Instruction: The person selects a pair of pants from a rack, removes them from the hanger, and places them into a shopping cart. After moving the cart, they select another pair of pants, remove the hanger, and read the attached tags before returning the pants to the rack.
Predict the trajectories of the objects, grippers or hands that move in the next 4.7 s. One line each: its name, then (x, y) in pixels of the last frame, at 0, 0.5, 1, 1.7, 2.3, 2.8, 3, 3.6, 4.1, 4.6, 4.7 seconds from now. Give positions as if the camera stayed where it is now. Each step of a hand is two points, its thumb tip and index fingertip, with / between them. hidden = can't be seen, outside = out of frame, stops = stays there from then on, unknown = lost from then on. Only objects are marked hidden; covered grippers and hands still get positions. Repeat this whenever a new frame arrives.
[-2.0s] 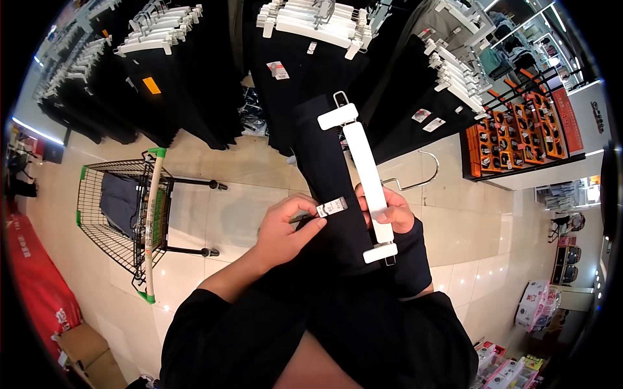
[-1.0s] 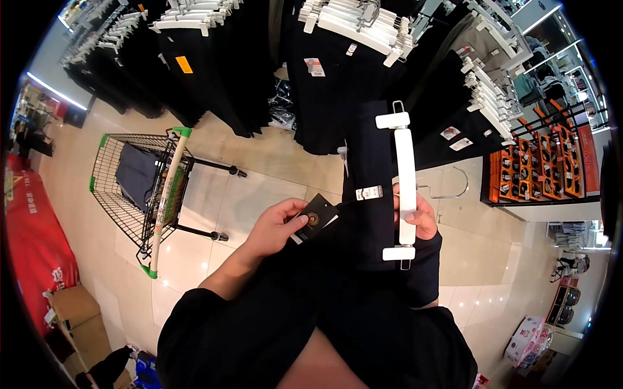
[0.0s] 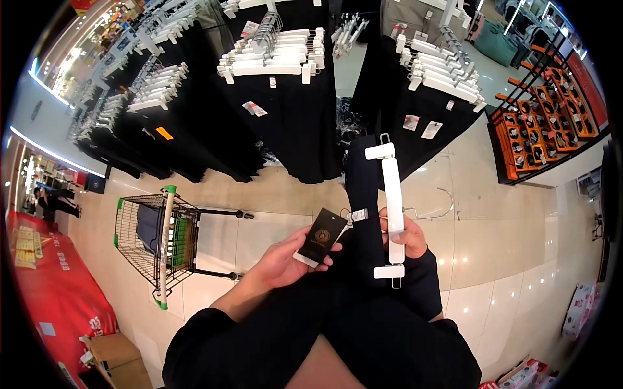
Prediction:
dark navy pants: (363, 231) (364, 225) (371, 224) (363, 226) (362, 230) (365, 235) (366, 236) (362, 239) (347, 237) (326, 231) (326, 235)
white clip hanger: (393, 207) (393, 201) (401, 204) (391, 207) (394, 203) (398, 204) (400, 204) (394, 206) (377, 202) (353, 191) (351, 193)
black and white paper tags: (322, 237) (329, 248) (332, 242) (320, 243) (316, 249) (317, 243) (318, 242) (312, 242) (299, 240) (289, 241) (289, 246)
left hand: (301, 235)/(326, 226) (321, 252)/(337, 243) (322, 247)/(339, 240) (317, 251)/(328, 234) (315, 252)/(320, 236) (317, 247)/(318, 232) (319, 247)/(319, 232) (312, 246)/(312, 231) (300, 244)/(297, 227) (264, 241)/(278, 222) (266, 246)/(280, 228)
right hand: (395, 239)/(381, 213) (395, 230)/(379, 205) (399, 232)/(387, 206) (391, 232)/(379, 207) (396, 233)/(382, 205) (399, 234)/(384, 206) (400, 235)/(385, 207) (396, 237)/(381, 208) (380, 232)/(364, 204) (359, 223)/(338, 193) (358, 226)/(336, 195)

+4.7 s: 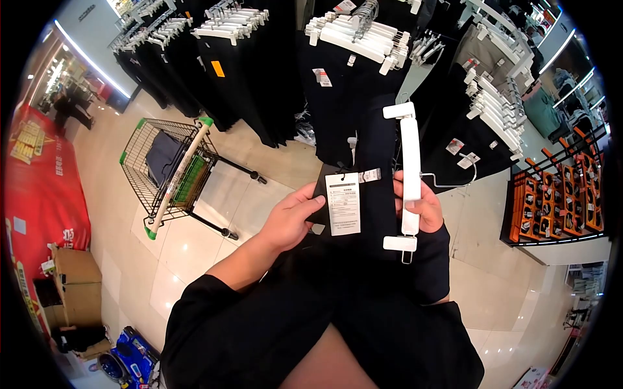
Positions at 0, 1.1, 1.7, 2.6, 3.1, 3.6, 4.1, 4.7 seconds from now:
dark navy pants: (375, 206) (366, 202) (359, 180) (373, 195) (387, 204) (373, 178) (356, 152) (338, 118)
white clip hanger: (412, 176) (400, 170) (392, 148) (409, 163) (423, 179) (408, 152) (387, 124) (349, 98)
black and white paper tags: (342, 203) (333, 198) (317, 174) (326, 188) (343, 193) (329, 152) (308, 140) (294, 131)
left hand: (319, 196)/(338, 184) (318, 198)/(327, 181) (318, 174)/(319, 157) (320, 176)/(338, 180) (336, 178)/(363, 188) (325, 158)/(332, 146) (295, 126)/(322, 135) (290, 132)/(286, 115)
right hand: (409, 206)/(395, 174) (400, 205)/(386, 173) (393, 179)/(379, 151) (409, 195)/(397, 164) (419, 209)/(410, 177) (407, 183)/(395, 153) (390, 151)/(375, 128) (354, 125)/(344, 107)

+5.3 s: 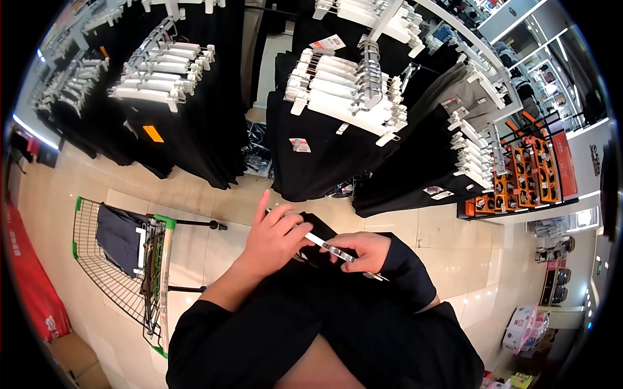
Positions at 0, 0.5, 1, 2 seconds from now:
dark navy pants: (321, 255) (329, 222) (365, 197) (370, 175)
white clip hanger: (321, 243) (296, 179) (353, 149) (360, 130)
left hand: (307, 244)/(307, 226) (278, 183)/(267, 170) (332, 150)/(324, 139) (341, 136)/(338, 121)
right hand: (345, 268)/(325, 250) (383, 206)/(367, 204) (395, 198)/(388, 187) (390, 197)/(387, 195)

